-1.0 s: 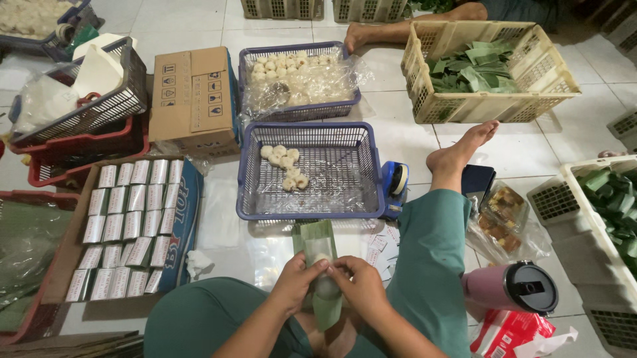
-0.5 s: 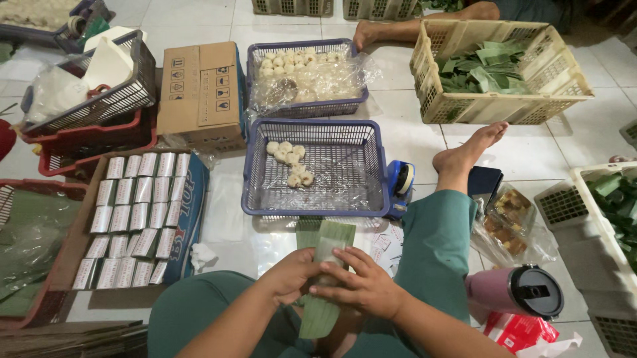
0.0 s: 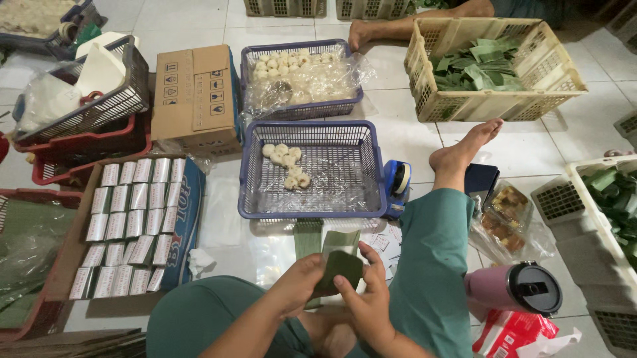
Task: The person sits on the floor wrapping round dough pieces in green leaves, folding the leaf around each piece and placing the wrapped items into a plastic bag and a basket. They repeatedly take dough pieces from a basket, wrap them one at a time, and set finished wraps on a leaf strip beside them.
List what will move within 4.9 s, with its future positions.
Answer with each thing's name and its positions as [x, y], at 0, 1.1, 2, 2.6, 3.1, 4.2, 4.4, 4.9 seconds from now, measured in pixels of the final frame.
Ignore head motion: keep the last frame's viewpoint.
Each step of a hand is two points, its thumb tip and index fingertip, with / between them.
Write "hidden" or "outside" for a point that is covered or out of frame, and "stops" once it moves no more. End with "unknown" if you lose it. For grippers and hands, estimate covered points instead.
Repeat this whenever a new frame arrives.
green leaf wrap with dough: [337, 268] [335, 286] [313, 273] [329, 270] [335, 267] [330, 264] [330, 265] [321, 272]
small clear plastic wrapper: [273, 257] [273, 257] [273, 257] [273, 257] [275, 251] [327, 268] [328, 269] [320, 272]
left hand: [331, 265]/[342, 264] [331, 281]/[336, 275] [305, 266]/[315, 255] [300, 253]/[297, 241] [280, 241]/[265, 238] [325, 265]/[323, 255] [326, 266]/[326, 253] [321, 271]/[322, 262]
right hand: [339, 281]/[345, 265] [343, 283]/[344, 267] [323, 299]/[322, 273] [337, 270]/[331, 265] [341, 265]/[335, 263] [341, 264]/[334, 260] [341, 266]/[332, 263] [329, 271]/[325, 266]

